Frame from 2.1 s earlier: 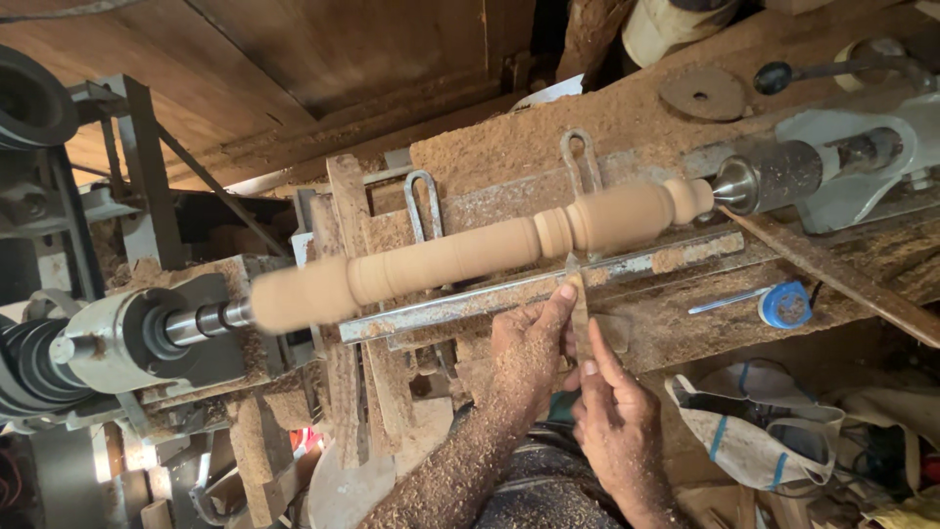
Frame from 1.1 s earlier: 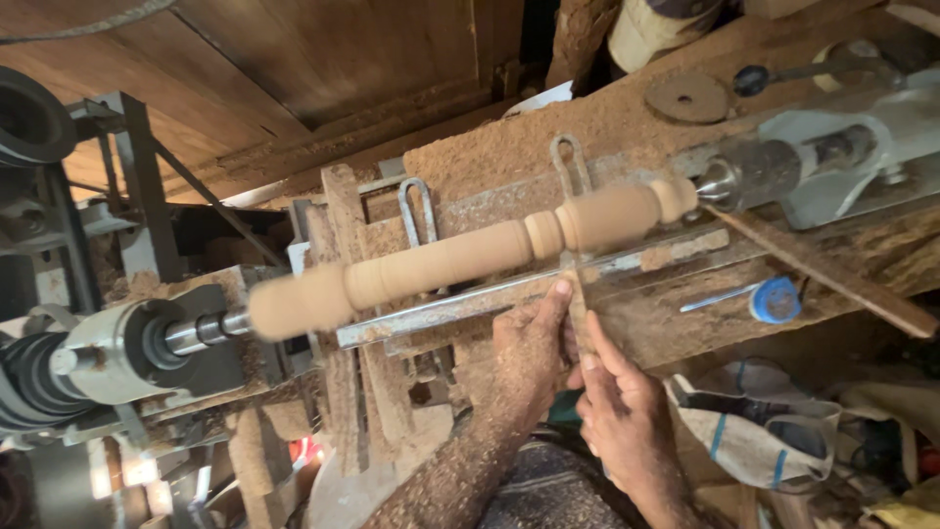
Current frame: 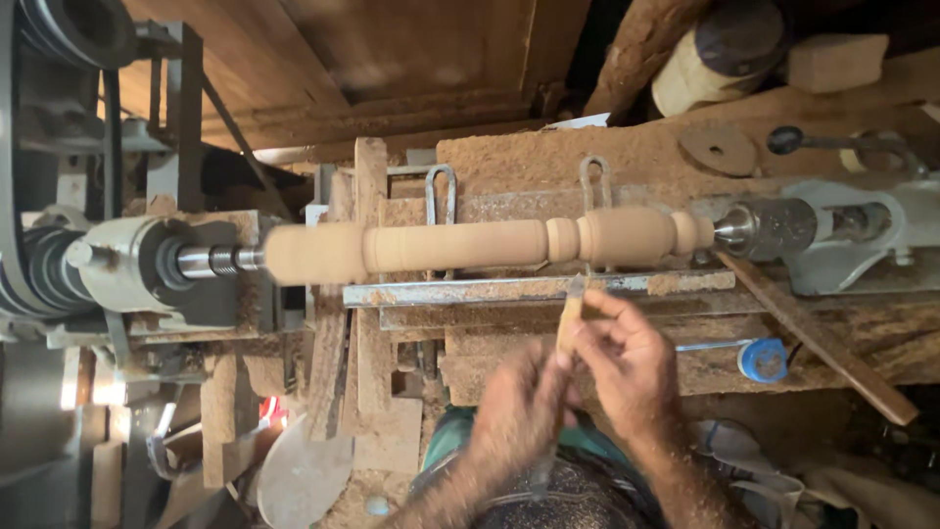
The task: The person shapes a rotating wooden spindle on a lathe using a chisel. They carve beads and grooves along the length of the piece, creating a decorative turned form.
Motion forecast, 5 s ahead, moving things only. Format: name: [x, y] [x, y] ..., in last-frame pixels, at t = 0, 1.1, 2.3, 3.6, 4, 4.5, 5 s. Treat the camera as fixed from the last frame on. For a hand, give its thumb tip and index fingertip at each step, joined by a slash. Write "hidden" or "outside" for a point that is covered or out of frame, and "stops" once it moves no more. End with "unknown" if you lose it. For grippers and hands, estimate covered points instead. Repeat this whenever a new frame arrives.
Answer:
flat metal chisel with tan wrapped grip: [561, 360] [540, 353] [562, 351] [626, 316] [551, 353] [543, 348] [510, 351]
left hand: [566, 361]/[571, 372] [540, 362]/[548, 381] [540, 294]/[554, 319] [569, 288]/[589, 309] [533, 295]/[543, 323] [527, 287]/[542, 308] [512, 315]/[516, 335]
right hand: [575, 328]/[581, 300] [570, 311]/[574, 286] [558, 358]/[563, 312] [627, 318]/[603, 285] [552, 368]/[559, 323] [540, 357]/[552, 312] [511, 353]/[530, 308]

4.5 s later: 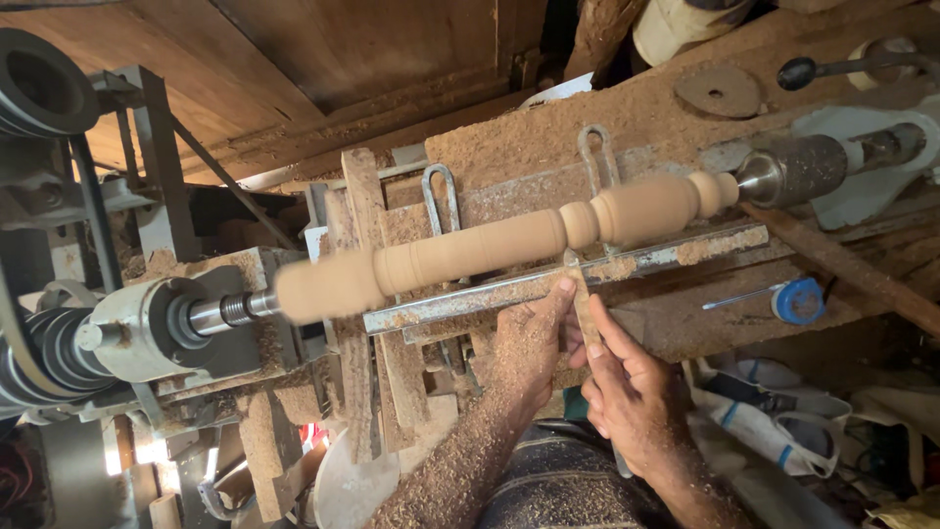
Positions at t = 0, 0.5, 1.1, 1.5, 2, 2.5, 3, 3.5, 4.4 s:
flat metal chisel with tan wrapped grip: [593, 344] [561, 354] [500, 371] [484, 350] [595, 362] [600, 352] [611, 341] [664, 317] [602, 357]
left hand: [565, 283]/[584, 303] [558, 318]/[564, 337] [528, 309]/[529, 324] [516, 307]/[510, 324] [577, 308]/[594, 337] [568, 289]/[591, 318] [573, 283]/[592, 305] [592, 275]/[623, 301] [570, 294]/[588, 312]
right hand: [592, 354]/[594, 304] [561, 356]/[570, 304] [508, 355]/[531, 296] [490, 346]/[503, 295] [601, 381]/[603, 332] [601, 363]/[598, 312] [616, 355]/[606, 306] [671, 325]/[643, 284] [605, 365]/[602, 314]

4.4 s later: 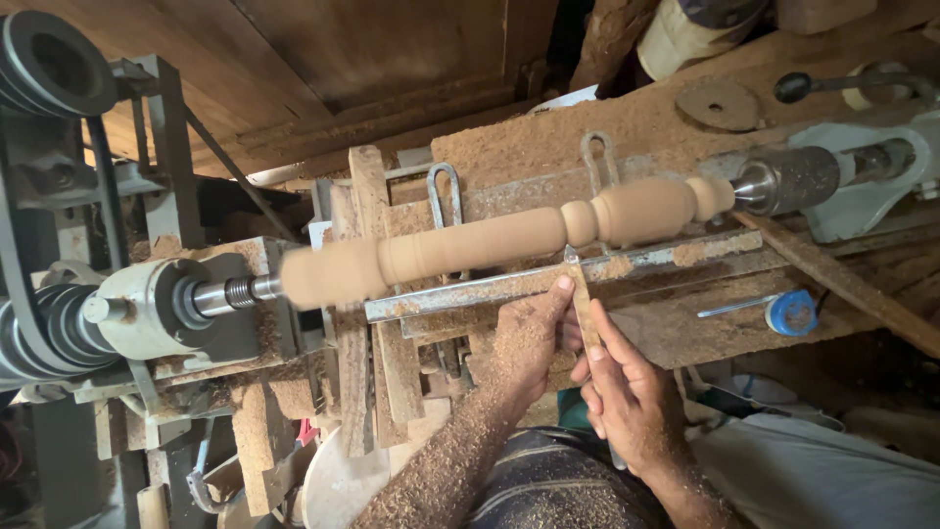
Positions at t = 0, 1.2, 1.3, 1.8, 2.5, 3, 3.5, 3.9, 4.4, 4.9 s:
flat metal chisel with tan wrapped grip: [593, 348] [619, 358] [622, 358] [640, 348] [556, 340] [596, 351] [628, 347] [592, 346] [584, 349] [639, 343]
left hand: [564, 285]/[581, 304] [627, 393]/[632, 404] [638, 393]/[641, 406] [656, 375]/[663, 392] [551, 358]/[562, 385] [592, 382]/[605, 415] [646, 374]/[658, 395] [593, 372]/[602, 399] [580, 398]/[579, 413] [609, 290]/[625, 306]
right hand: [595, 356]/[595, 307] [630, 333]/[632, 295] [626, 328]/[630, 282] [632, 307]/[631, 273] [587, 317]/[598, 268] [614, 330]/[616, 281] [625, 323]/[628, 274] [598, 320]/[607, 272] [585, 368]/[603, 311] [640, 353]/[635, 306]

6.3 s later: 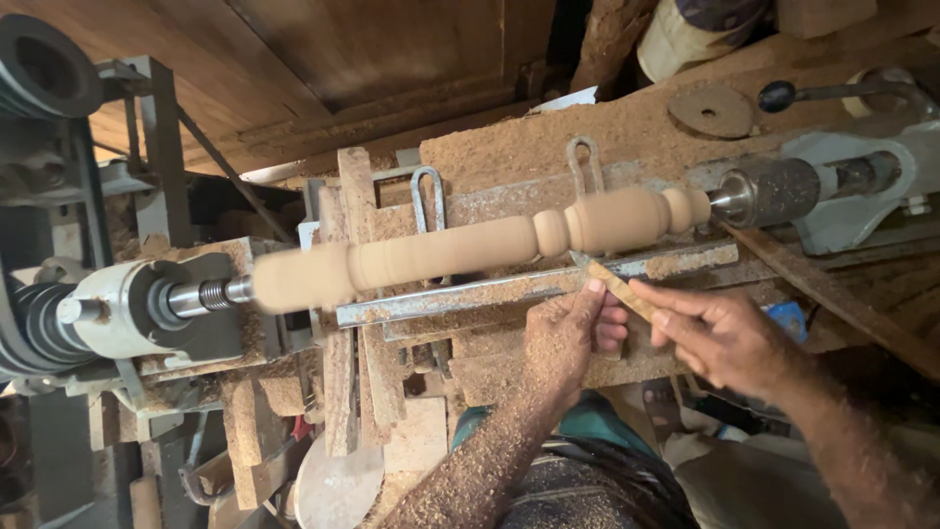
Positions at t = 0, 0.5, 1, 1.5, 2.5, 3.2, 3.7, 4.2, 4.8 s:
flat metal chisel with tan wrapped grip: [654, 314] [583, 363] [564, 351] [563, 345] [642, 298] [561, 362] [581, 352] [553, 351] [498, 333]
left hand: [593, 287]/[615, 301] [551, 308]/[567, 328] [538, 298]/[551, 322] [535, 293]/[552, 315] [579, 280]/[601, 302] [568, 381]/[570, 392] [591, 375]/[598, 398] [561, 367]/[568, 388] [496, 340]/[492, 372]
right hand: [660, 321]/[633, 286] [583, 370]/[578, 322] [566, 358]/[564, 315] [561, 351]/[560, 310] [649, 306]/[616, 272] [574, 364]/[567, 350] [579, 317]/[582, 284] [562, 318]/[569, 282] [542, 313]/[549, 279]

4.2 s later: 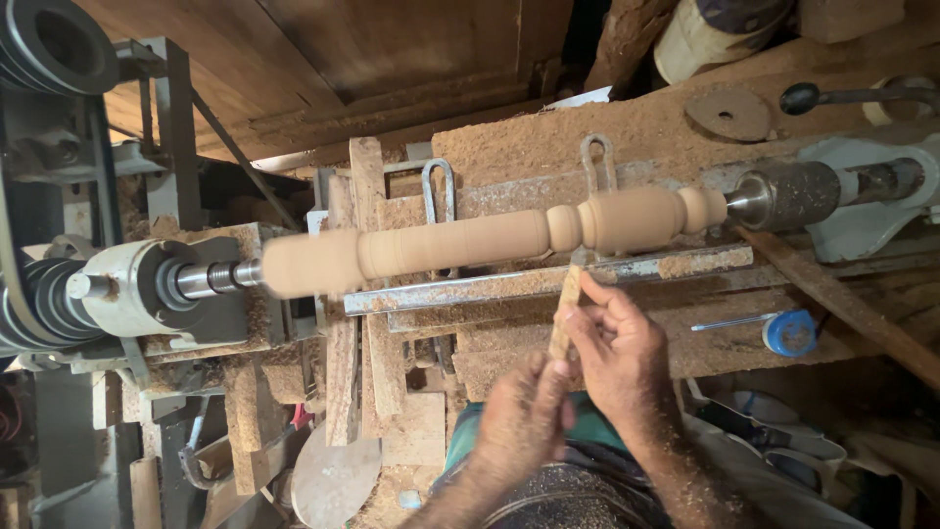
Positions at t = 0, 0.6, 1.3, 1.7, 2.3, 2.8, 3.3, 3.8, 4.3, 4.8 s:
flat metal chisel with tan wrapped grip: [558, 347] [503, 327] [491, 323] [577, 354] [538, 339] [573, 359] [530, 381] [535, 371] [534, 365] [554, 356]
left hand: [567, 364]/[573, 385] [501, 333]/[495, 366] [488, 335]/[492, 355] [585, 377]/[598, 394] [536, 351]/[549, 377] [519, 401]/[527, 400] [516, 308]/[529, 323] [520, 299]/[531, 317] [518, 295]/[531, 317] [521, 287]/[535, 311]
right hand: [569, 314]/[577, 278] [549, 308]/[558, 274] [547, 313]/[552, 289] [585, 316]/[588, 285] [568, 303]/[571, 272] [568, 368]/[558, 358] [530, 396]/[541, 344] [536, 384]/[548, 338] [533, 380]/[544, 334] [557, 377]/[558, 328]

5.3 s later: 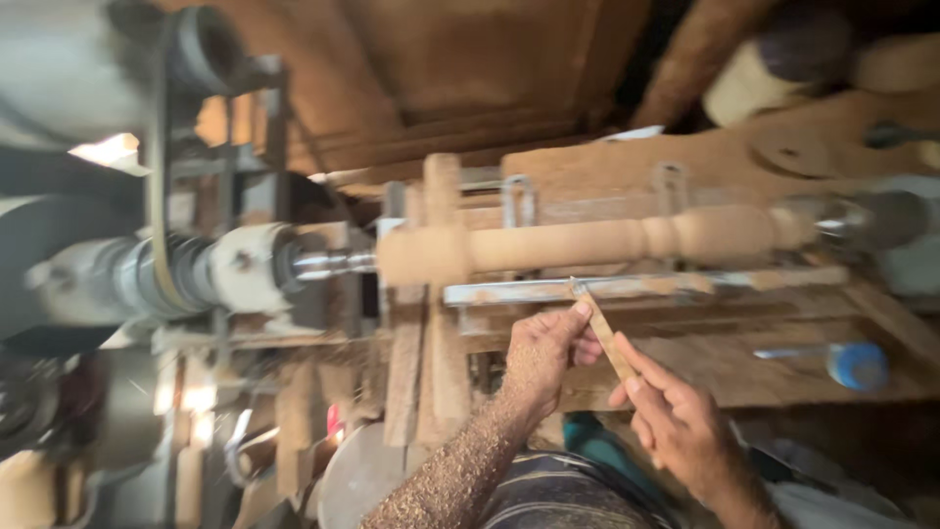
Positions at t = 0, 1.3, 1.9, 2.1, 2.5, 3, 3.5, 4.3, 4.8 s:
flat metal chisel with tan wrapped grip: [621, 366] [530, 366] [529, 365] [534, 367] [542, 367] [528, 377] [516, 371] [506, 366] [505, 368]
left hand: [582, 308]/[594, 324] [504, 304]/[516, 328] [505, 304]/[515, 326] [506, 302]/[517, 323] [506, 303]/[517, 320] [495, 311]/[507, 332] [494, 306]/[505, 328] [491, 302]/[495, 328] [489, 303]/[496, 327]
right hand: [631, 385]/[621, 342] [535, 384]/[537, 343] [532, 381]/[535, 340] [536, 377]/[537, 340] [545, 377]/[543, 337] [531, 389]/[532, 348] [519, 384]/[523, 344] [508, 383]/[519, 345] [507, 383]/[518, 343]

